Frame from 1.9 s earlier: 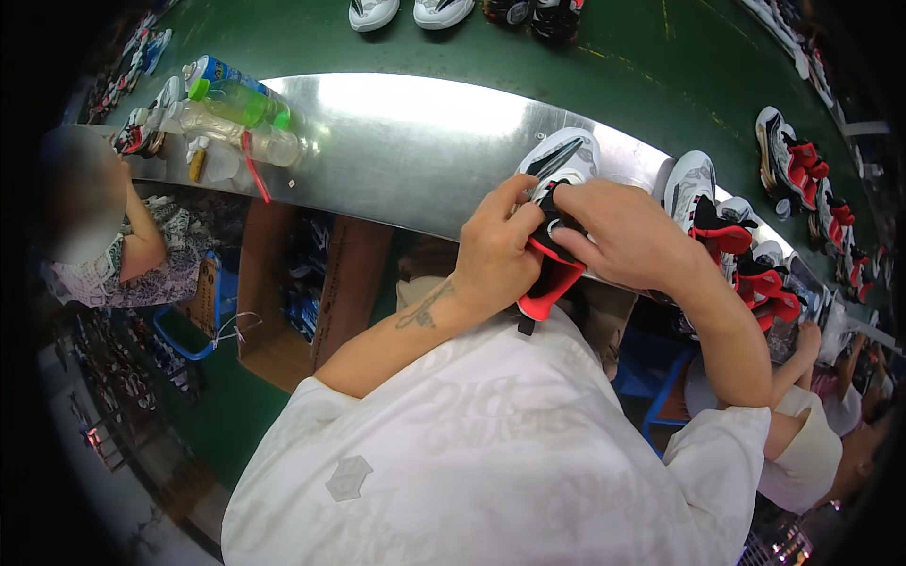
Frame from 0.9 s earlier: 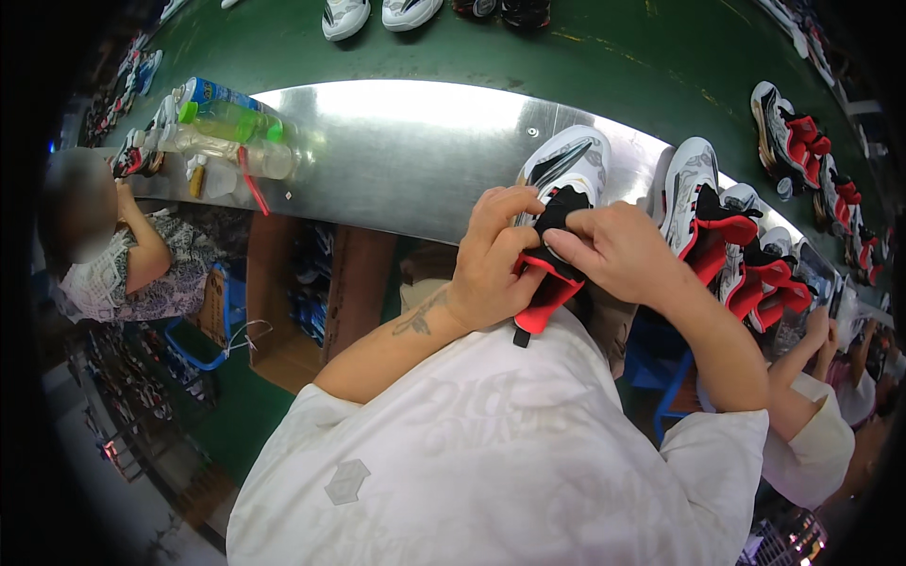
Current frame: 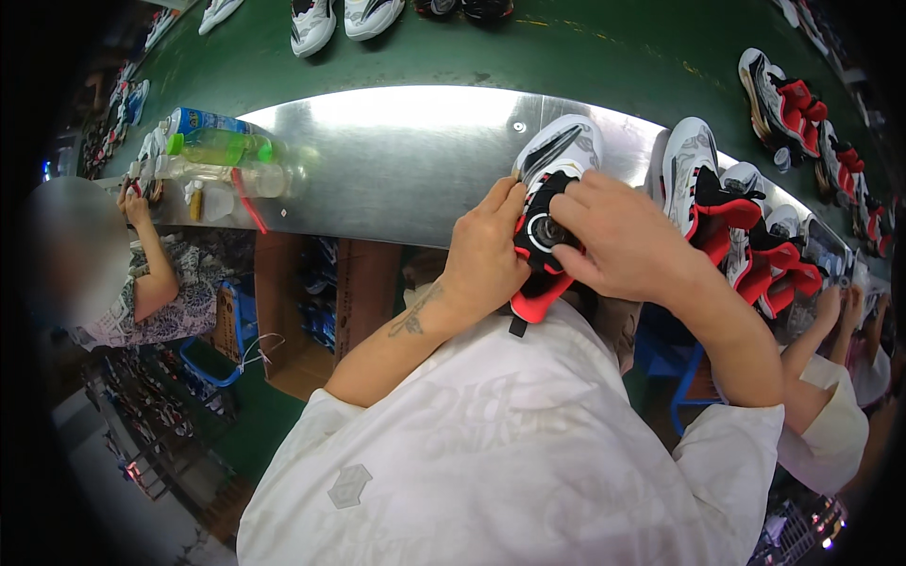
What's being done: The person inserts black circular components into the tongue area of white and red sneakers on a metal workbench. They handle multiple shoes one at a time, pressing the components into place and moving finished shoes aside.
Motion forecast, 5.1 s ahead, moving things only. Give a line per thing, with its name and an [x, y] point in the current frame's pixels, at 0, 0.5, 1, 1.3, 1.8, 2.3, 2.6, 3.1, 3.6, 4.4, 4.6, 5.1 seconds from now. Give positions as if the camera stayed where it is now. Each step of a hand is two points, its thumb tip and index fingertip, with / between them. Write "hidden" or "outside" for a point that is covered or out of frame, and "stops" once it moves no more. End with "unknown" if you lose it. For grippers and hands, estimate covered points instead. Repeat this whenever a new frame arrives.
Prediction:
white and red sneaker: [549, 216] [552, 218] [553, 216] [552, 218] [552, 217] [551, 215] [518, 181] [412, 149] stops
white and red sneaker: [701, 191] [701, 191] [701, 191] [701, 191] [701, 191] [701, 191] [701, 191] [634, 205] [580, 212] [569, 216] [565, 216] [576, 220]
left hand: [529, 241]/[532, 188] [529, 240]/[534, 187] [524, 243]/[529, 185] [524, 244]/[528, 187] [526, 240]/[529, 190] [523, 240]/[528, 195] [489, 211]/[494, 162] [561, 243]/[552, 172] [541, 190]/[551, 128] [553, 224]/[555, 152] [554, 217]/[551, 204] [554, 226]/[552, 208]
right hand: [543, 240]/[571, 223] [543, 251]/[570, 235] [535, 235]/[575, 223] [558, 245]/[583, 223] [528, 231]/[575, 245] [559, 268]/[570, 190] [566, 254]/[588, 185] [637, 198]/[633, 170] [586, 245]/[610, 167] [618, 248]/[617, 187] [590, 223]/[578, 195] [582, 234]/[598, 215]

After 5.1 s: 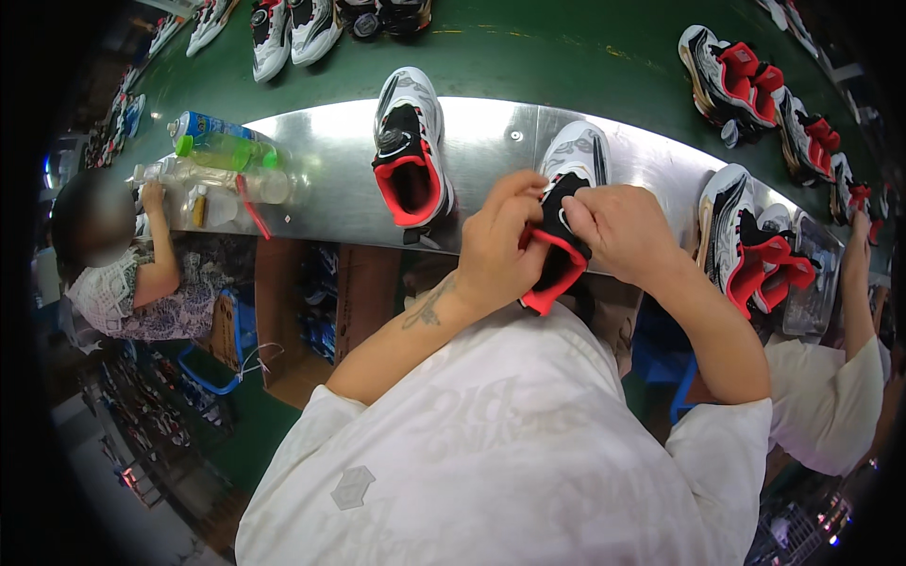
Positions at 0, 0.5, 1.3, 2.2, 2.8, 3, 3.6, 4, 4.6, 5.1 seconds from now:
white and red sneaker: [411, 153] [411, 153] [411, 153] [411, 153] [411, 153] [411, 153] [415, 149] [443, 56] outside outside
white and red sneaker: [563, 216] [568, 218] [572, 218] [571, 218] [565, 210] [573, 213] [488, 150] [498, 27] outside outside
white and red sneaker: [715, 76] [715, 76] [715, 76] [715, 76] [715, 76] [715, 76] [715, 76] [715, 76] [668, 46] [598, 135]
white and red sneaker: [757, 89] [757, 89] [757, 89] [757, 89] [757, 89] [757, 89] [757, 89] [757, 89] [724, 62] [672, 167]
left hand: [543, 223]/[541, 204] [545, 237]/[554, 191] [547, 238]/[550, 197] [546, 242]/[546, 204] [537, 237]/[536, 211] [536, 239]/[539, 208] [390, 157]/[392, 152] [426, 152]/[437, 145] [442, 155]/[438, 141] [586, 171]/[563, 149]
right hand: [570, 231]/[585, 212] [558, 234]/[588, 222] [552, 237]/[585, 225] [549, 235]/[579, 226] [543, 262]/[576, 219] [569, 253]/[588, 191] [504, 240]/[446, 195] [502, 119]/[510, 85] [691, 109]/[692, 82] [622, 247]/[614, 170]

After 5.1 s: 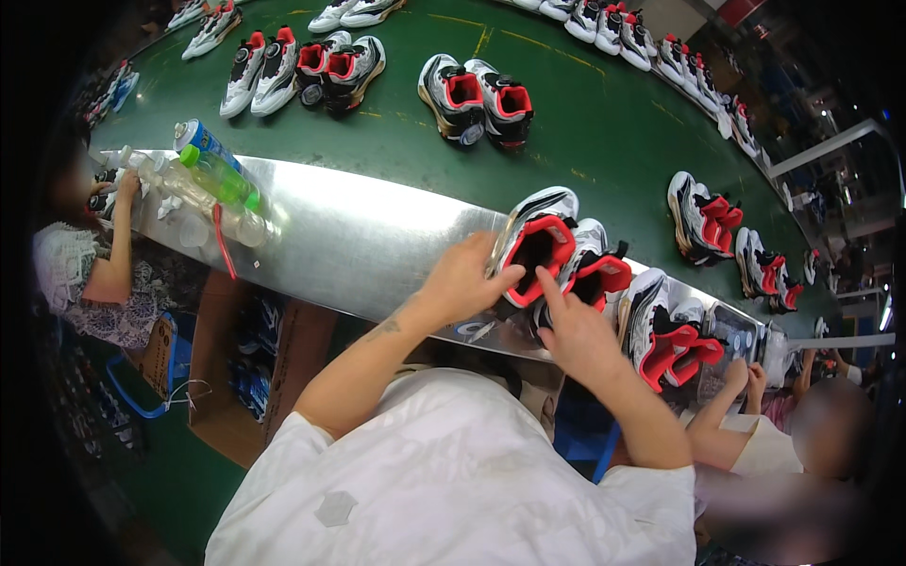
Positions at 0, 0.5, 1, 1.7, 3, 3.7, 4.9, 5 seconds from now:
white and red sneaker: [532, 248] [507, 300] [516, 310] [514, 307] [507, 306] [513, 308] [499, 306] [491, 298]
white and red sneaker: [587, 272] [630, 293] stops
left hand: [517, 270]/[500, 250] [479, 319]/[476, 316] [463, 309]/[481, 278] [496, 314]/[498, 268] [489, 321]/[489, 269] [486, 323]/[497, 276] [464, 323]/[473, 281] [453, 313]/[466, 274]
right hand: [542, 335]/[541, 271] [536, 319]/[538, 266] [521, 345]/[512, 295] [557, 318]/[543, 287] [494, 310]/[520, 303] [497, 317]/[524, 306] [531, 338]/[541, 287] [548, 335]/[558, 284]

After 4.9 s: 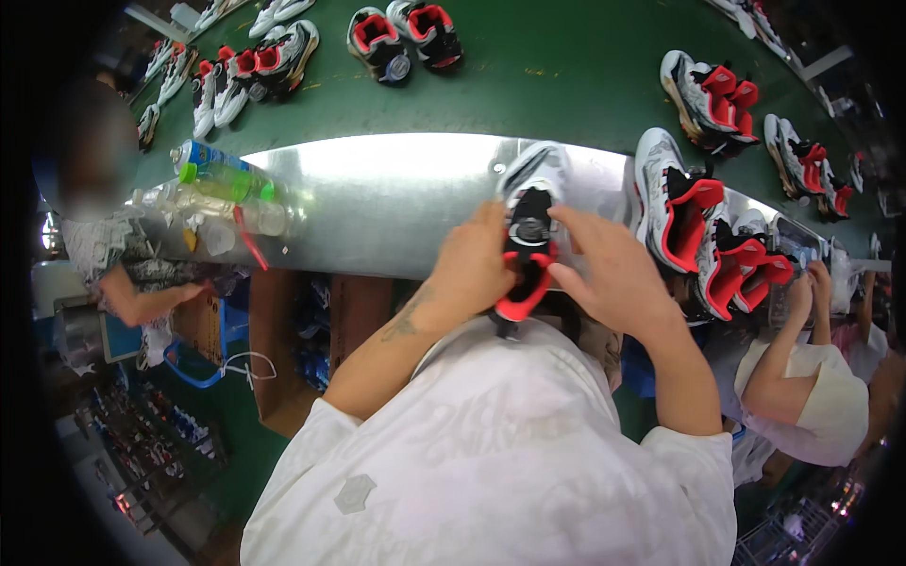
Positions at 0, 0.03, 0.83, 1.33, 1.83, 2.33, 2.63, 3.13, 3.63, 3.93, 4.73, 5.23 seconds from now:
white and red sneaker: [528, 233] [520, 227] [410, 194] stops
white and red sneaker: [672, 202] [672, 202] [555, 222] [562, 219] [551, 227] [546, 231] [549, 232] stops
left hand: [499, 260]/[500, 213] [486, 251]/[490, 207] [523, 250]/[524, 241] [562, 245]/[590, 229] [548, 245]/[568, 185] [531, 240]/[516, 198] [533, 244]/[539, 211] [531, 249]/[539, 213] [530, 250]/[542, 218] [535, 254]/[547, 222] [535, 251]/[542, 213] [537, 253]/[543, 210]
right hand: [570, 264]/[570, 205] [588, 258]/[587, 199] [564, 248]/[543, 235] [561, 268]/[592, 208] [587, 274]/[587, 221] [547, 242]/[564, 234] [547, 246]/[576, 242] [555, 259]/[571, 236] [552, 256]/[578, 243] [552, 263]/[580, 252] [540, 252]/[568, 248] [536, 249]/[572, 247]

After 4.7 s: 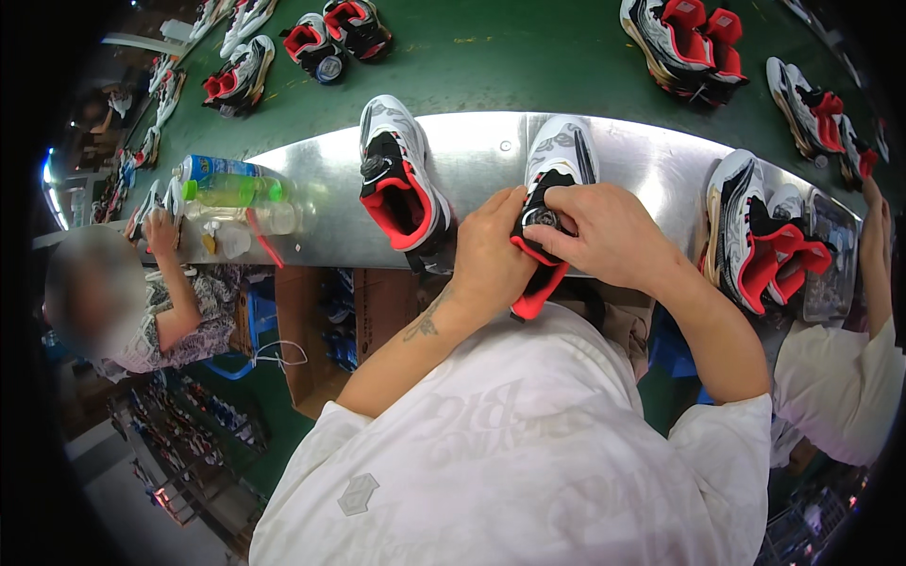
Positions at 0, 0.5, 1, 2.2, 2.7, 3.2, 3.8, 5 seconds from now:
white and red sneaker: [403, 184] [403, 184] [403, 184] [403, 184] [403, 184] [403, 184] [375, 175] [316, 46]
white and red sneaker: [551, 215] [550, 219] [547, 223] [562, 229] [567, 230] [539, 224] [424, 154] [368, 44]
white and red sneaker: [662, 45] [662, 45] [662, 45] [662, 45] [662, 45] [662, 45] [662, 45] [606, 119]
white and red sneaker: [715, 57] [715, 57] [715, 57] [715, 57] [715, 57] [715, 57] [715, 57] [710, 200]
left hand: [532, 232]/[537, 191] [535, 234]/[538, 188] [538, 242]/[539, 184] [549, 244]/[546, 195] [548, 242]/[546, 195] [529, 249]/[521, 202] [453, 249]/[456, 202] [601, 150]/[578, 158]
right hand: [531, 233]/[566, 228] [525, 231]/[569, 226] [540, 232]/[585, 234] [542, 234]/[579, 231] [539, 225]/[579, 243] [562, 260]/[581, 192] [504, 140]/[507, 102] [693, 268]/[696, 211]

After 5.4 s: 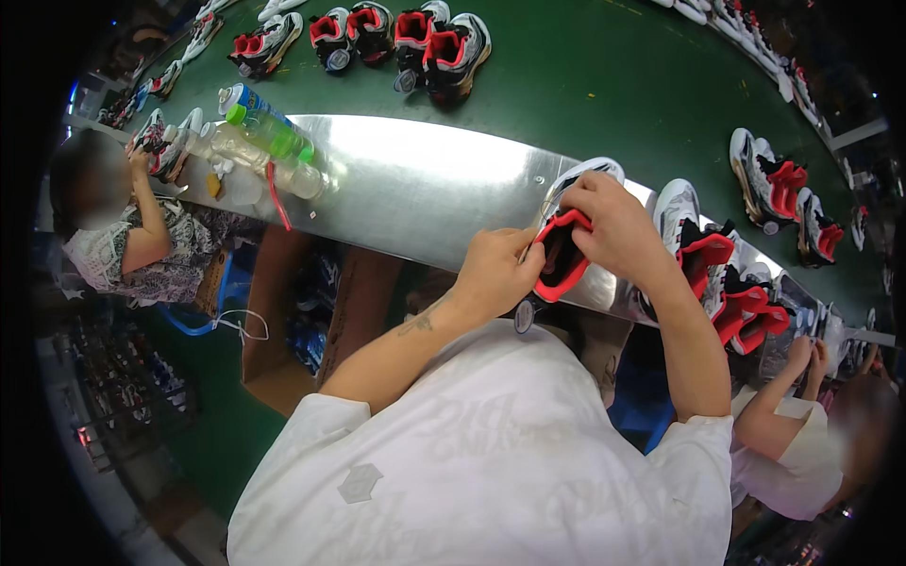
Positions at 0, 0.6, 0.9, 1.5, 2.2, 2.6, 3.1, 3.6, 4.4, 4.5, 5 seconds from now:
white and red sneaker: [569, 233] [581, 239] [567, 235] [556, 240] [551, 242] [553, 245] stops
left hand: [539, 247]/[544, 245] [572, 218]/[602, 188] [557, 260]/[584, 248] [537, 258]/[537, 238] [537, 250]/[535, 218] [528, 255]/[534, 210] [530, 258]/[538, 211] [529, 263]/[532, 211] [540, 264]/[539, 216] stops
right hand: [573, 230]/[565, 214] [581, 272]/[625, 211] [579, 271]/[610, 222] [564, 242]/[568, 232] [551, 252]/[569, 233] [556, 257]/[573, 240] [552, 253]/[568, 230] [543, 250]/[568, 240] [545, 255]/[573, 250] [538, 252]/[578, 262] [537, 243]/[572, 256]

